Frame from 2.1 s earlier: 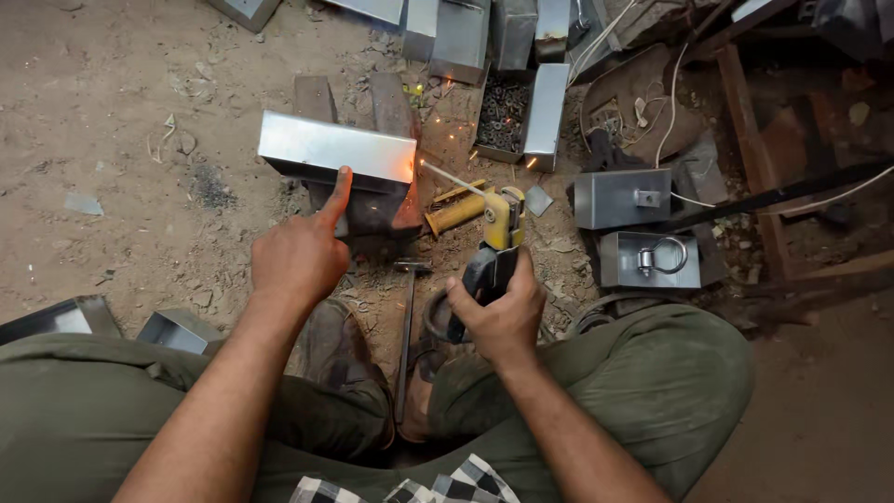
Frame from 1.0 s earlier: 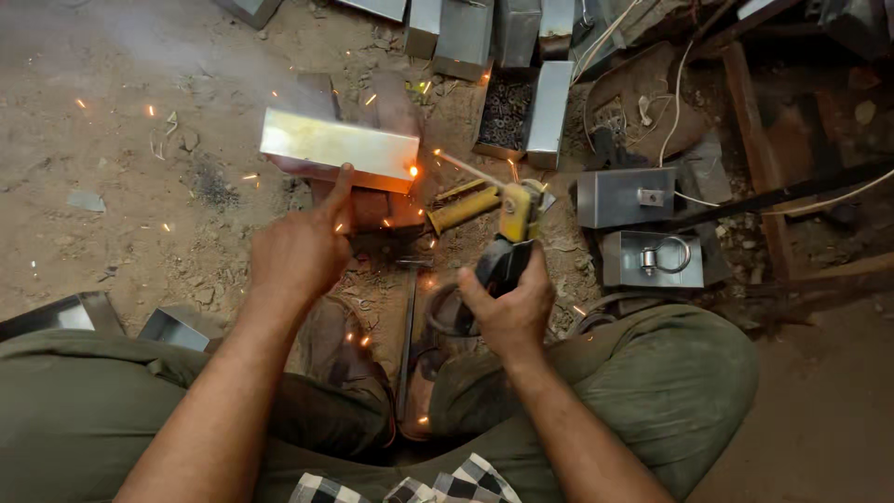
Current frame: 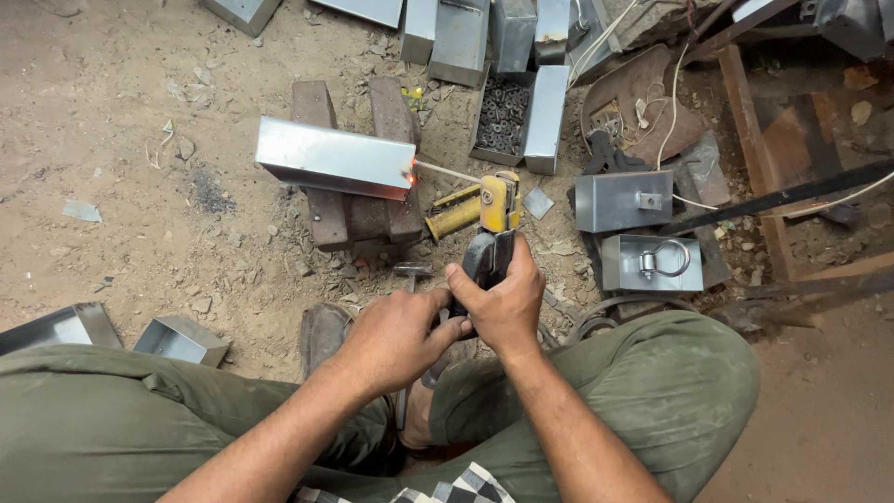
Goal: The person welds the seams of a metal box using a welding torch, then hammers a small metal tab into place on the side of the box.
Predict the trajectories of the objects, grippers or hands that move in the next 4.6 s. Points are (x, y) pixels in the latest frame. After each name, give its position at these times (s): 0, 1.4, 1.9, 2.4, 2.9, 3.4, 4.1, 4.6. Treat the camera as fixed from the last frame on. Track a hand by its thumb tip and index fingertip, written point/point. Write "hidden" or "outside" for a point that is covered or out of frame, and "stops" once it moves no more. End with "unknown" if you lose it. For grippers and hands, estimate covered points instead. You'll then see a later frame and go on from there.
yellow and black welding electrode holder: (493, 239) (495, 225) (494, 224) (507, 224) (510, 221) (520, 220) (518, 224) (503, 221)
left hand: (468, 330)/(442, 320) (460, 315)/(441, 308) (460, 314)/(453, 308) (459, 313)/(445, 300) (322, 165)/(323, 169) (320, 136)/(334, 129) (316, 140)/(335, 139) (374, 169)/(381, 113)
right hand: (451, 266)/(484, 253) (450, 253)/(488, 238) (450, 255)/(483, 234) (458, 246)/(495, 232) (460, 241)/(496, 224) (471, 234)/(506, 226) (468, 240)/(503, 227) (462, 239)/(495, 227)

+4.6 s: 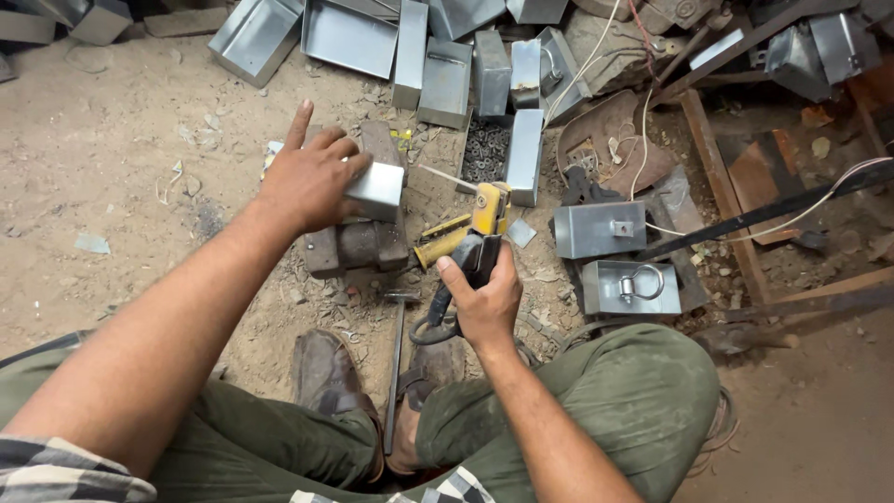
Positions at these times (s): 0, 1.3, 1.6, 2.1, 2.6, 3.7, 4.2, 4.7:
yellow and black welding electrode holder: (481, 245) (473, 250) (464, 249) (461, 249) (460, 252) (462, 251) (466, 263) (463, 263)
left hand: (364, 199)/(371, 150) (431, 319)/(420, 289) (430, 323)/(416, 297) (429, 325)/(415, 297) (427, 323)/(418, 297) (428, 322)/(420, 297) (428, 338)/(416, 313) (425, 344)/(409, 326)
right hand: (443, 260)/(473, 251) (432, 265)/(459, 256) (428, 266)/(455, 256) (424, 269)/(452, 258) (425, 270)/(450, 257) (427, 272)/(448, 252) (429, 280)/(457, 274) (422, 282)/(446, 279)

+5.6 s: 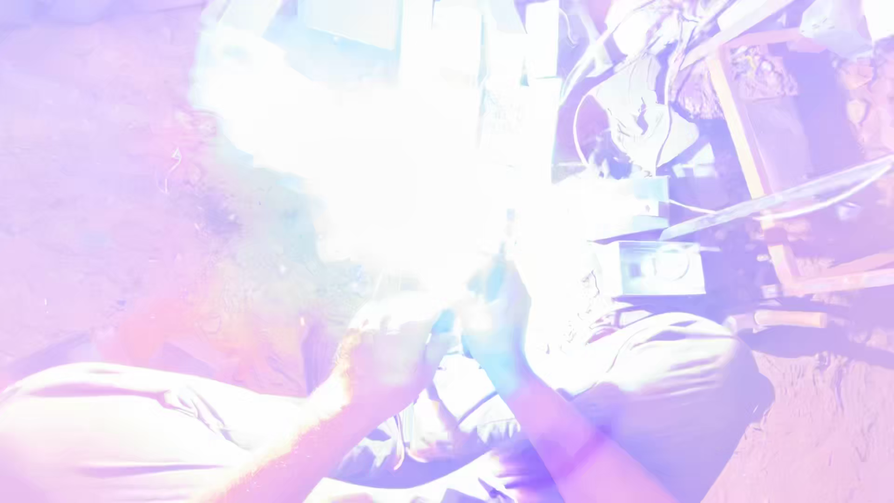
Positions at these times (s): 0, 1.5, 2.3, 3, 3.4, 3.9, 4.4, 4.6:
shiny rectangular metal box: (340, 168) (340, 168) (340, 168) (340, 168) (340, 168) (338, 191) (334, 209) (328, 217)
yellow and black welding electrode holder: hidden (493, 264) (483, 271) (501, 262) (513, 258) (527, 254) stops
left hand: (453, 343)/(446, 309) (452, 347)/(438, 319) (451, 360)/(427, 340) (451, 351)/(431, 331) (404, 357)/(373, 341) (335, 195)/(351, 162) (351, 231)/(348, 230) (381, 300)/(361, 286)
right hand: (450, 284)/(472, 266) (450, 285)/(475, 275) (444, 295)/(471, 288) (462, 285)/(485, 273) (465, 275)/(495, 267) (481, 262)/(508, 262) stops

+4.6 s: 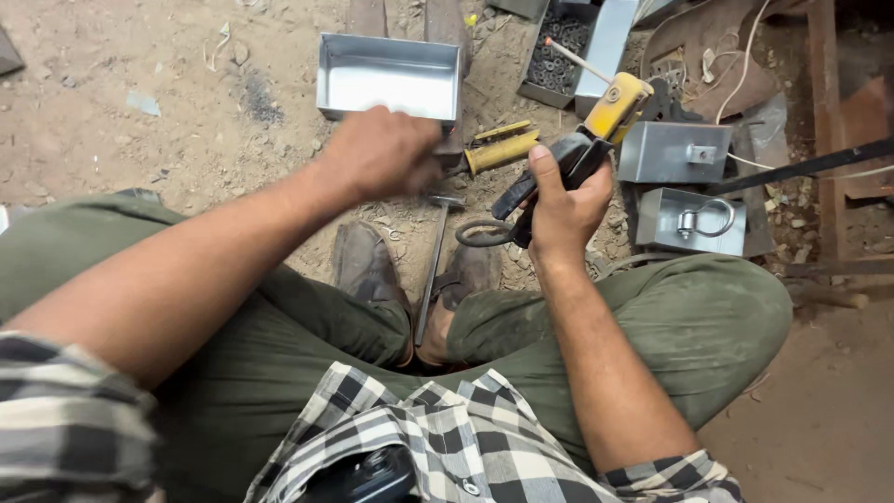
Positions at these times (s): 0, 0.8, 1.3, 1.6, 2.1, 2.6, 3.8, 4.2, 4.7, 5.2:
shiny rectangular metal box: (388, 80) (388, 80) (396, 70) (398, 70) (404, 56) (409, 47) (402, 53) (393, 67) (387, 80) (384, 66)
yellow and black welding electrode holder: (583, 148) (613, 133) (649, 100) (659, 86) (663, 105) (649, 114) (586, 209) (578, 227) stops
small steel hammer: (433, 263) (433, 263) (433, 263) (433, 263) (433, 263) (433, 263) (433, 263) (433, 263) (433, 268) (456, 239)
left hand: (422, 182)/(404, 165) (377, 243)/(371, 231) (403, 43)/(417, 26) (403, 17)/(404, 33) (407, 64)/(404, 69) (433, 118)/(415, 111) (423, 186)/(411, 162) (411, 113)/(408, 79) (391, 77)/(389, 81) (393, 44)/(388, 55)
right hand: (537, 150)/(562, 152) (536, 147)/(563, 150) (542, 143)/(564, 148) (545, 139)/(566, 146) (525, 150)/(552, 154) (508, 162)/(530, 165) (589, 180)/(590, 192) (448, 229)/(466, 224) (433, 257)/(446, 251) (455, 243)/(451, 238)

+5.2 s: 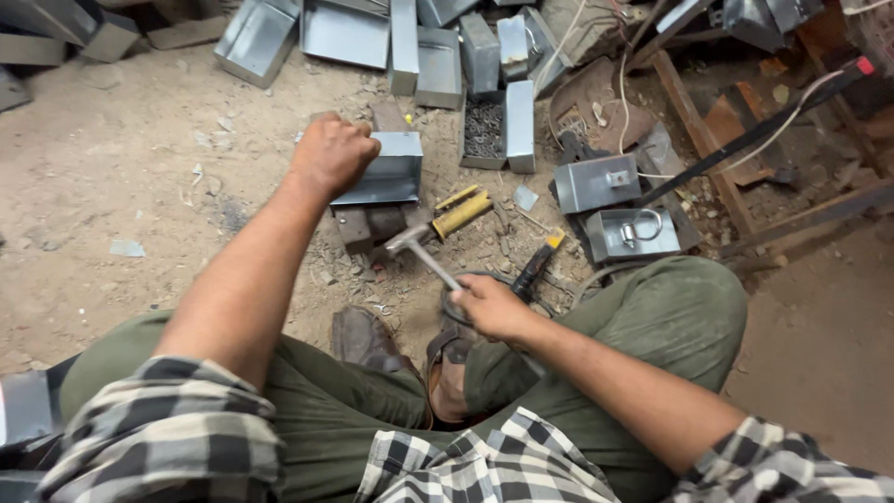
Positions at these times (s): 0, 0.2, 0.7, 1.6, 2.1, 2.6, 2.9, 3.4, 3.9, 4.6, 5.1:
shiny rectangular metal box: (360, 168) (367, 171) (399, 157) (431, 163) (405, 162) (394, 173) (390, 174) (385, 174) (379, 174) (364, 157) (364, 157)
yellow and black welding electrode holder: (536, 264) (536, 264) (536, 264) (536, 264) (536, 264) (536, 264) (536, 264) (536, 264) (536, 264) (527, 229) (545, 245)
small steel hammer: (455, 288) (427, 277) (431, 245) (458, 240) (503, 268) (504, 173) (493, 189) (480, 198) (451, 302) (413, 289) (413, 289)
left hand: (364, 150)/(361, 159) (375, 176)/(362, 178) (424, 184)/(392, 181) (441, 188)/(390, 192) (392, 166)/(386, 162) (386, 200)/(381, 189) (386, 197)/(379, 184) (386, 196)/(379, 190) (379, 189)/(368, 193) (447, 314)/(430, 284) (458, 323)/(446, 294)
right hand: (453, 294)/(447, 292) (421, 285)/(417, 281) (419, 249)/(412, 246) (448, 238)/(441, 236) (494, 256)/(481, 256) (511, 194)/(497, 220) (502, 197)/(500, 224) (487, 199)/(486, 226) (445, 293)/(441, 301) (528, 219)/(524, 222) (543, 233)/(536, 234)

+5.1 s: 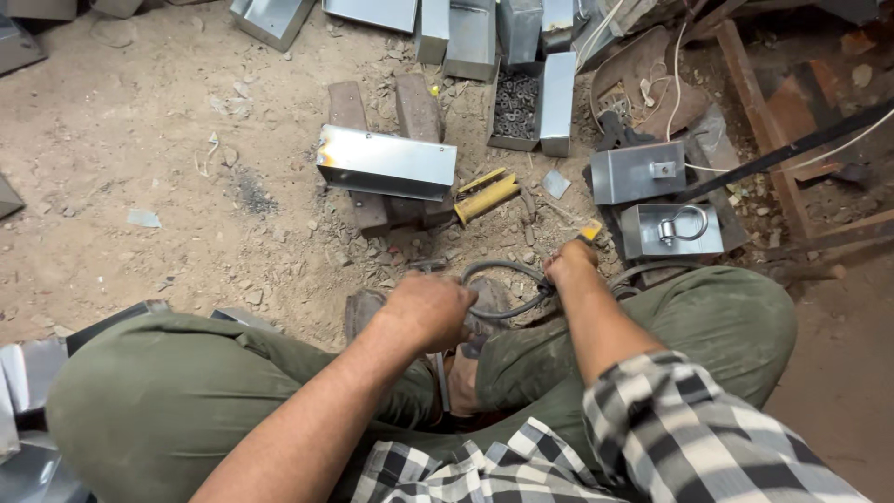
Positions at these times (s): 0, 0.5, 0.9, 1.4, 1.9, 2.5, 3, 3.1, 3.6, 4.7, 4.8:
yellow and black welding electrode holder: (570, 257) (614, 162) (612, 171) (537, 167) (503, 179) (502, 180) (504, 180) (505, 179) (511, 178) (511, 175) (509, 170)
left hand: (469, 340)/(458, 305) (483, 311)/(483, 275) (527, 293)/(522, 249) (513, 278)/(504, 274) (492, 310)/(465, 307) (496, 311)/(463, 309) (497, 310)/(464, 311) (493, 313)/(464, 312) (487, 307)/(464, 304) (491, 300)/(470, 296) (492, 299)/(470, 294)
right hand: (568, 235)/(560, 235) (612, 170)/(611, 164) (597, 190)/(615, 174) (501, 250)/(545, 203) (476, 261)/(515, 237) (474, 261)/(509, 241) (475, 260)/(509, 241) (477, 263)/(508, 243) (478, 258)/(516, 235) (481, 251)/(519, 227) (479, 246)/(514, 226)

